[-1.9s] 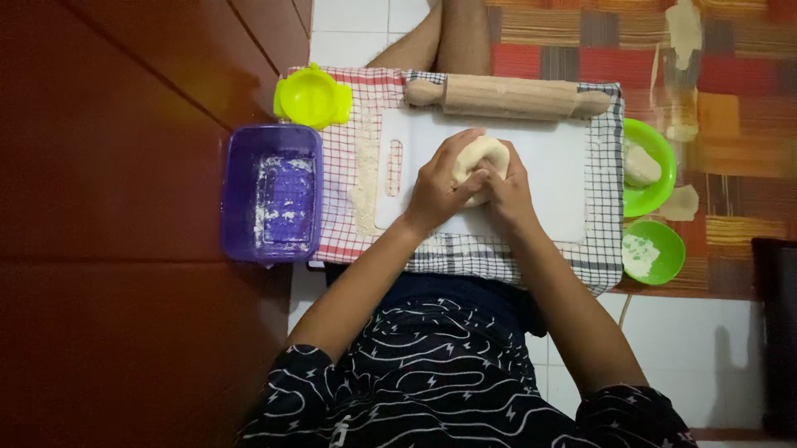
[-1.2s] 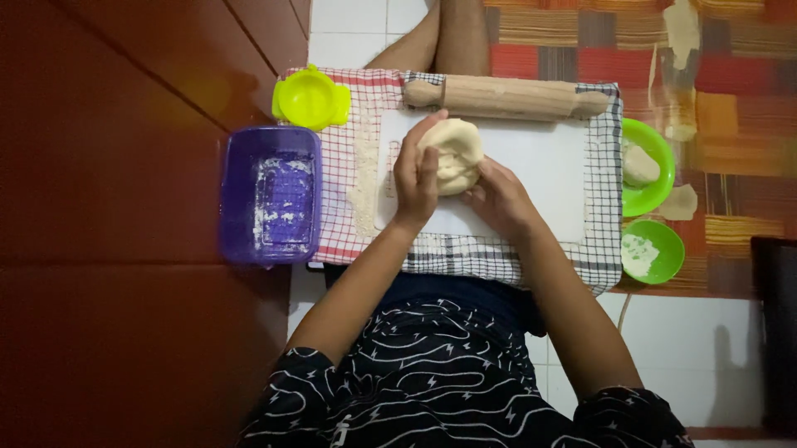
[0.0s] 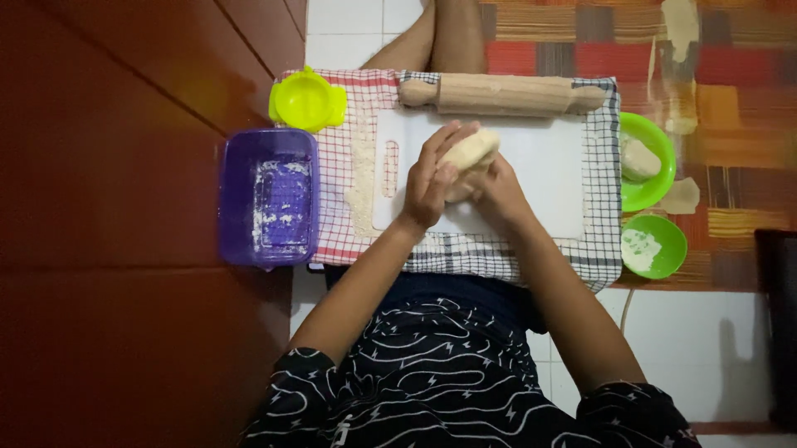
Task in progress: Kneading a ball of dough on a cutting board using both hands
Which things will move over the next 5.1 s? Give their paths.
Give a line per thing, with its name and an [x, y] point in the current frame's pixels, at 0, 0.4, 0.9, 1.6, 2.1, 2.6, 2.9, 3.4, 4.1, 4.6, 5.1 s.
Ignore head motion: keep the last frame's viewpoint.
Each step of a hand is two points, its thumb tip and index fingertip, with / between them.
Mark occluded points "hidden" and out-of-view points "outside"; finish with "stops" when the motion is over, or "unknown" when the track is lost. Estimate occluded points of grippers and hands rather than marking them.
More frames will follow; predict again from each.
left hand: [452, 165]/[457, 122] [470, 177]/[467, 127] [480, 163]/[464, 131] [476, 170]/[458, 126] [455, 146]/[449, 130] [477, 164]/[461, 126] [469, 158]/[457, 122] [456, 147]/[469, 122] [460, 156]/[472, 129] [472, 171]/[482, 137] [466, 169]/[480, 134]
right hand: [462, 179]/[464, 151] [478, 159]/[469, 141] [480, 161]/[496, 144] [464, 163]/[469, 150] [481, 160]/[464, 144] [481, 152]/[483, 146] [474, 173]/[475, 149] [469, 168]/[478, 147] [473, 167]/[475, 145] [472, 170]/[484, 149] [474, 161]/[483, 142]

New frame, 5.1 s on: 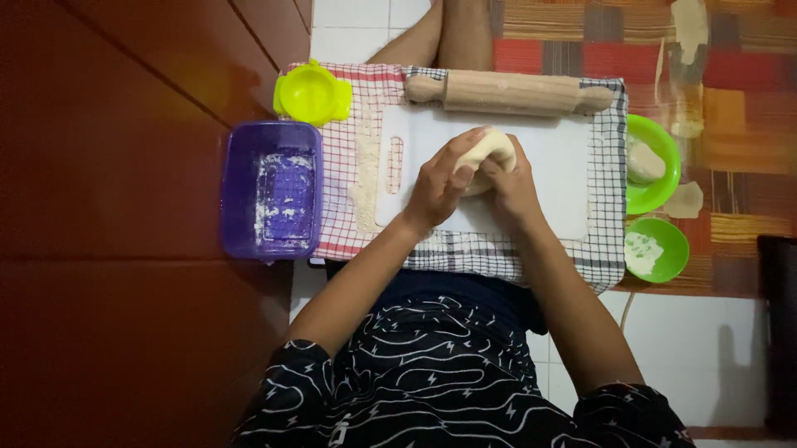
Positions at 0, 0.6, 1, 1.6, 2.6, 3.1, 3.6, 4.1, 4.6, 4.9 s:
large pale dough ball: [484, 158] [485, 154] [481, 154] [483, 165] [476, 157] [473, 157] [465, 158] [459, 144] [474, 148] [462, 155]
left hand: [469, 167]/[484, 132] [465, 166]/[472, 118] [472, 163]/[470, 117] [462, 157]/[479, 124] [473, 150]/[469, 120] [463, 146]/[465, 120] [457, 153]/[456, 123] [439, 143]/[442, 112] [455, 150]/[453, 110] [467, 157]/[452, 121]
right hand: [477, 160]/[486, 140] [503, 144]/[492, 128] [495, 151]/[496, 129] [489, 157]/[492, 137] [481, 162]/[486, 130] [478, 166]/[483, 132] [495, 166]/[479, 124] [477, 165]/[465, 138] [476, 163]/[480, 133] [473, 165]/[472, 138]

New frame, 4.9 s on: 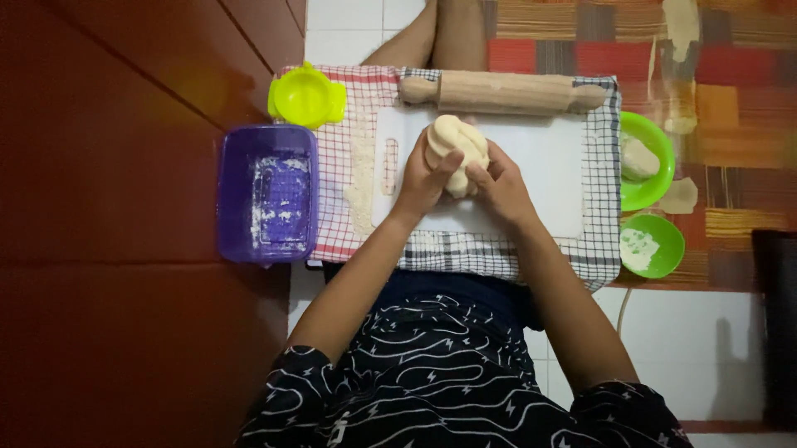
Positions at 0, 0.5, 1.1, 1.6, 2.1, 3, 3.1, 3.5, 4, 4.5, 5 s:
large pale dough ball: [457, 153] [451, 156] [449, 159] [449, 167] [447, 167] [450, 179] stops
left hand: [462, 156]/[446, 120] [463, 156]/[445, 110] [444, 165]/[447, 114] [466, 157]/[462, 139] [456, 150]/[460, 137] [459, 158]/[467, 163] [457, 163]/[465, 164] [439, 153]/[457, 157] [455, 151]/[477, 150] [446, 146]/[472, 150] [448, 151]/[472, 154]
right hand: [468, 163]/[467, 136] [449, 193]/[455, 149] [455, 181]/[457, 143] [451, 184]/[449, 155] [460, 169]/[449, 158] [460, 173]/[452, 154] [458, 173]/[448, 151] [479, 158]/[449, 159] [467, 170]/[450, 158] [475, 163]/[444, 155] [477, 161]/[444, 153]

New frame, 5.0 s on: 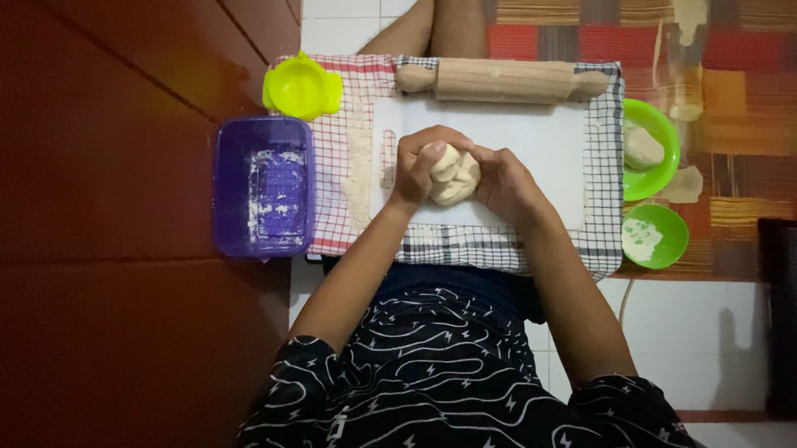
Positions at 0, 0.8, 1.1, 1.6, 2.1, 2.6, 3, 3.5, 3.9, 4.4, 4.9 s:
large pale dough ball: [451, 174] [454, 174] [454, 174] [465, 177] [475, 150] [465, 161] [481, 165] [474, 169] stops
left hand: [445, 143]/[469, 146] [451, 144]/[476, 146] [456, 146]/[477, 146] [494, 177]/[502, 151] [456, 149]/[441, 114] [476, 145]/[458, 134] [499, 142]/[460, 104] [373, 153]/[379, 151] [344, 149]/[344, 146] [357, 145]/[351, 134] [341, 133]/[347, 136]
right hand: [475, 152]/[442, 144] [451, 188]/[451, 157] [457, 184]/[451, 152] [476, 145]/[444, 154] [477, 158]/[475, 116] [490, 153]/[482, 133] [509, 126]/[506, 116] [446, 152]/[455, 130] [424, 152]/[455, 115] [518, 97]/[509, 94] [529, 96]/[523, 95]

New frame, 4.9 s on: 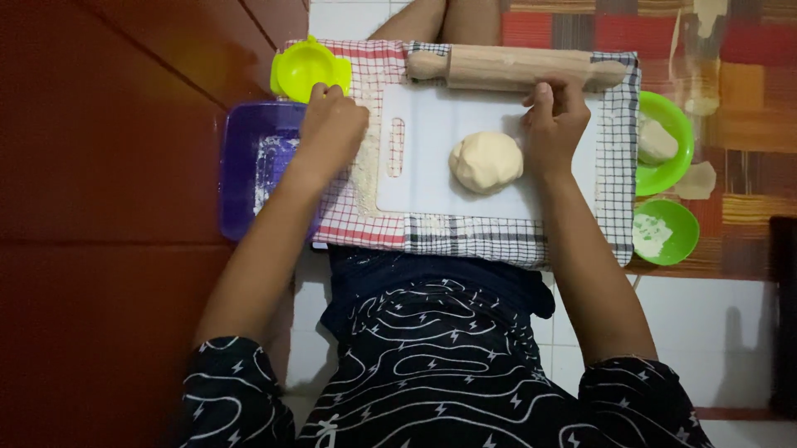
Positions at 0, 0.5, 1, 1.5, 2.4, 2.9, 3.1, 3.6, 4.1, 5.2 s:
left hand: [350, 122]/[356, 125] [355, 121]/[346, 126] [352, 131]/[352, 130] [354, 140]/[358, 128] [354, 136]/[361, 131] [355, 135]/[363, 131] [358, 134]/[366, 128] [364, 134]/[363, 125] [358, 125]/[365, 113] [360, 127]/[364, 125]

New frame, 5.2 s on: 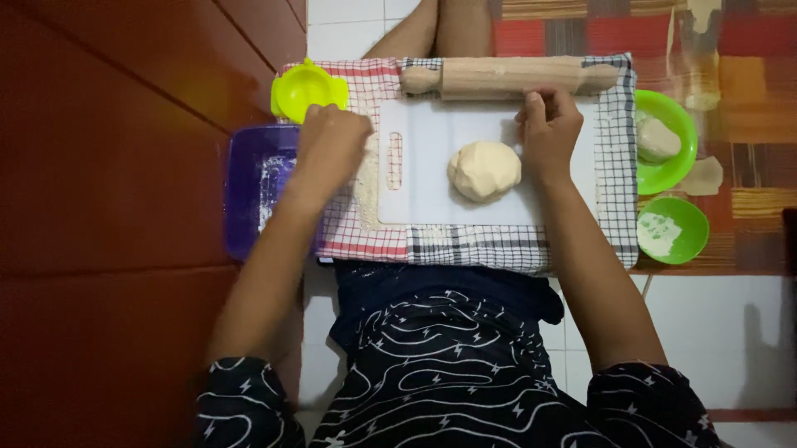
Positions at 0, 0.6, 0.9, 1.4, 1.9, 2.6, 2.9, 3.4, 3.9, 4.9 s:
left hand: [357, 143]/[361, 142] [492, 201]/[494, 167] [481, 175]/[467, 138] [499, 190]/[486, 144] [500, 212]/[493, 164] [478, 149]/[468, 162] [485, 152]/[462, 170] [474, 143]/[473, 149] [369, 146]/[369, 140] [358, 142]/[361, 141]
right hand: [532, 95]/[525, 93] [534, 93]/[527, 99] [535, 91]/[531, 95] [534, 91]/[528, 95] [532, 91]/[527, 95] [533, 93]/[522, 102] [523, 97]/[517, 104] [513, 99]/[506, 109] stops

